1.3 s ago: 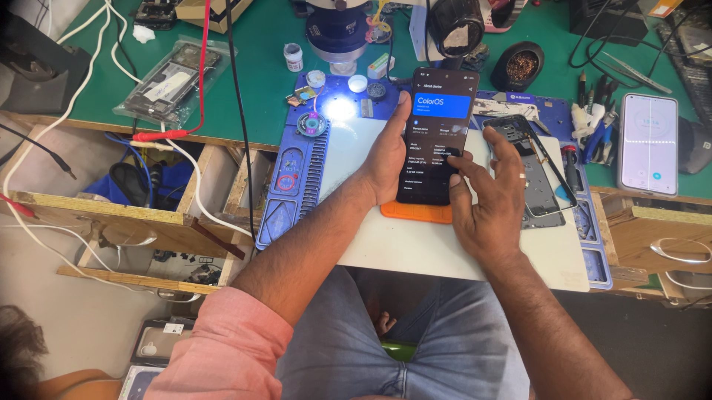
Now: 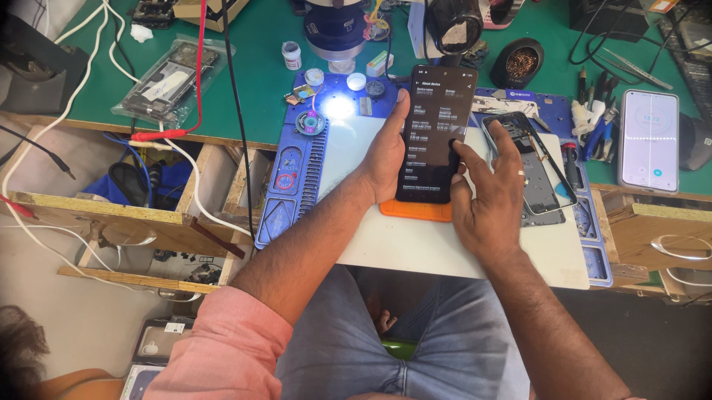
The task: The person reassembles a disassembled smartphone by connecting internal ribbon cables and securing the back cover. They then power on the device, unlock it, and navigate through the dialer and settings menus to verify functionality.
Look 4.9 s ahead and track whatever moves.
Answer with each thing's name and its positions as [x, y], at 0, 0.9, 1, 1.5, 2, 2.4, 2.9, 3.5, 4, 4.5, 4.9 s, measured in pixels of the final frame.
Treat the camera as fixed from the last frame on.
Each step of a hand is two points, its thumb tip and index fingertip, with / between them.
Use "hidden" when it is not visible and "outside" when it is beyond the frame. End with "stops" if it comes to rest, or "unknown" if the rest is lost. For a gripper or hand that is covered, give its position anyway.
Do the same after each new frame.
right hand: [464, 179]/[455, 148] [459, 180]/[441, 166] [459, 180]/[441, 167] [464, 179]/[444, 165] [461, 176]/[478, 141] [454, 186]/[467, 139] [450, 192]/[468, 138] [442, 199]/[470, 135] [442, 200]/[467, 135] [447, 190]/[465, 146] [437, 189]/[447, 156]

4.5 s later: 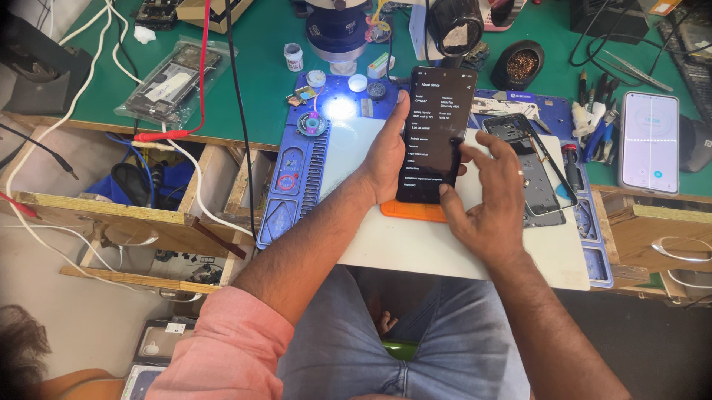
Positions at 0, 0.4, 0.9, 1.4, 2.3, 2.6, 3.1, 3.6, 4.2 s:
right hand: [447, 191]/[465, 148] [437, 191]/[447, 158] [435, 190]/[450, 151] [442, 188]/[462, 145] [448, 193]/[471, 140] [444, 200]/[475, 135] [444, 201]/[478, 134] [444, 201]/[478, 135] [465, 178]/[501, 128]

